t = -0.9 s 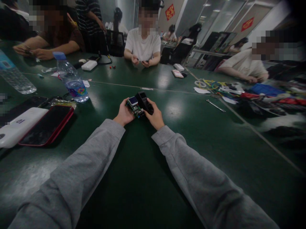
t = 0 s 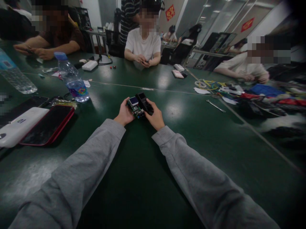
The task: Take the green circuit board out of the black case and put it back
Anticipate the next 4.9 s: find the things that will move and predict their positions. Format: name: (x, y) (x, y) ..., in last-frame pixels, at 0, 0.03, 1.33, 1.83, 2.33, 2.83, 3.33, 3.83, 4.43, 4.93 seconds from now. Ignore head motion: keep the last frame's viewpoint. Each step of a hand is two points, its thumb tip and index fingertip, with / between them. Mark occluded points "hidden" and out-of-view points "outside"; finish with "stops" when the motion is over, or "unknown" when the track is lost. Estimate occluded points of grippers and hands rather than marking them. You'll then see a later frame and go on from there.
black plastic case: (144, 104) (144, 104) (148, 100) (138, 104) (136, 107) (136, 107) (137, 107) (137, 107) (137, 107) (151, 97)
left hand: (131, 97)/(136, 100) (131, 97)/(136, 100) (128, 96)/(139, 98) (125, 96)/(138, 97) (125, 95)/(138, 96) (128, 95)/(138, 96) (129, 95)/(138, 95) (129, 95)/(138, 95) (126, 94)/(138, 95) (129, 97)/(138, 95)
right hand: (144, 111)/(146, 99) (144, 111)/(146, 99) (149, 105)/(153, 95) (139, 112)/(141, 100) (135, 116)/(137, 103) (135, 117)/(140, 100) (135, 116)/(139, 101) (135, 117)/(139, 102) (137, 116)/(139, 101) (149, 105)/(157, 93)

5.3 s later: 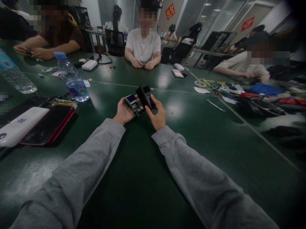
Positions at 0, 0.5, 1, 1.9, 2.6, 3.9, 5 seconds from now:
green circuit board with small screen: (134, 105) (134, 106) (134, 106) (135, 106) (133, 102) (134, 101) (127, 106)
black plastic case: (147, 99) (144, 103) (143, 103) (150, 100) (135, 106) stops
left hand: (128, 96)/(137, 95) (129, 98)/(135, 98) (129, 98)/(134, 98) (126, 96)/(136, 97) (122, 96)/(136, 96) stops
right hand: (146, 107)/(150, 95) (144, 111)/(144, 99) (145, 112)/(144, 99) (149, 107)/(154, 96) (138, 114)/(138, 101) (137, 117)/(138, 105) (139, 115)/(140, 102)

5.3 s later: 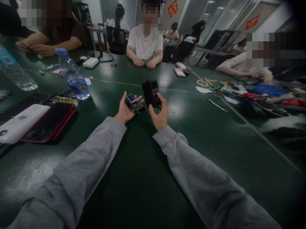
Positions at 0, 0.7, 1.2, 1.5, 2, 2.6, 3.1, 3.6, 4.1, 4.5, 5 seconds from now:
black plastic case: (152, 95) (146, 99) (145, 101) (145, 102) (145, 102) (145, 102) (148, 100) (142, 101) (136, 105) stops
right hand: (150, 105)/(157, 93) (147, 108)/(148, 96) (146, 111)/(146, 98) (146, 111)/(146, 98) (146, 111)/(145, 98) (145, 112)/(145, 99) (148, 106)/(152, 95) (144, 108)/(147, 96) (138, 113)/(139, 101) (137, 115)/(138, 103) (138, 115)/(139, 103)

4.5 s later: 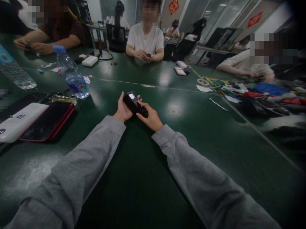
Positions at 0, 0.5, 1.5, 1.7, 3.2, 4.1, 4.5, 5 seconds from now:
green circuit board with small screen: (134, 99) (135, 99) (130, 104) (133, 103) (133, 103) (129, 105) (133, 99) (134, 99)
black plastic case: (136, 104) (136, 104) (138, 100) (149, 94) (145, 98) (137, 101) (135, 104) (136, 104)
right hand: (137, 114)/(137, 102) (137, 114)/(138, 102) (140, 110)/(144, 97) (147, 105)/(153, 92) (147, 104)/(150, 96) (139, 111)/(141, 101) (136, 114)/(137, 104) (136, 115)/(138, 104)

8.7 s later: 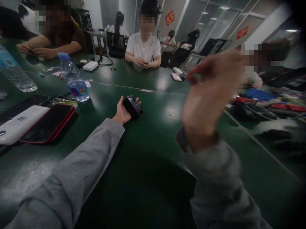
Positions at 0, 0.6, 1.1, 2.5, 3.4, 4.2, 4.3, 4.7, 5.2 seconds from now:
black plastic case: (133, 106) (134, 108) (134, 108) (148, 101) (145, 102) (145, 103) (145, 103) (147, 103) (150, 102)
left hand: (124, 95)/(134, 96) (125, 95)/(137, 96) (125, 94)/(137, 96) (126, 96)/(135, 97) (124, 94)/(136, 97) (134, 106)/(136, 100) (134, 105)/(136, 100) (135, 105)/(139, 99) (137, 106)/(140, 98)
right hand: (186, 76)/(177, 70) (132, 114)/(137, 102) (133, 115)/(137, 103) (146, 107)/(153, 97) (144, 110)/(149, 99) (143, 109)/(149, 101) (143, 109)/(149, 101) (145, 109)/(151, 101) (148, 107)/(154, 101)

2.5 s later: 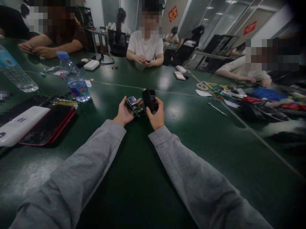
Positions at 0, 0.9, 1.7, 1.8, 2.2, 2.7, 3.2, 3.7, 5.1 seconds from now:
black plastic case: (150, 101) (147, 102) (147, 104) (147, 104) (149, 103) (152, 102) (151, 103) (150, 103) (140, 104)
left hand: (127, 96)/(136, 97) (125, 94)/(137, 97) (136, 106)/(137, 101) (136, 106)/(137, 100) (137, 106)/(141, 100) (139, 106)/(142, 98) (134, 101)/(140, 98) (133, 98)/(141, 99) (130, 96)/(138, 100)
right hand: (148, 108)/(155, 97) (145, 110)/(151, 99) (145, 110)/(151, 101) (145, 110)/(151, 101) (147, 109)/(154, 101) (150, 108)/(157, 101) (149, 108)/(156, 102) (148, 108)/(155, 101) (141, 113)/(144, 100)

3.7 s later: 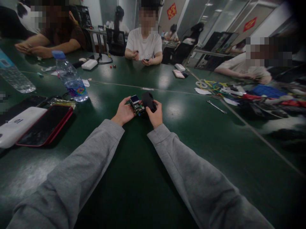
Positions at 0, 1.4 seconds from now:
black plastic case: (149, 102) (138, 103)
right hand: (146, 108)/(153, 100) (139, 112)/(142, 99)

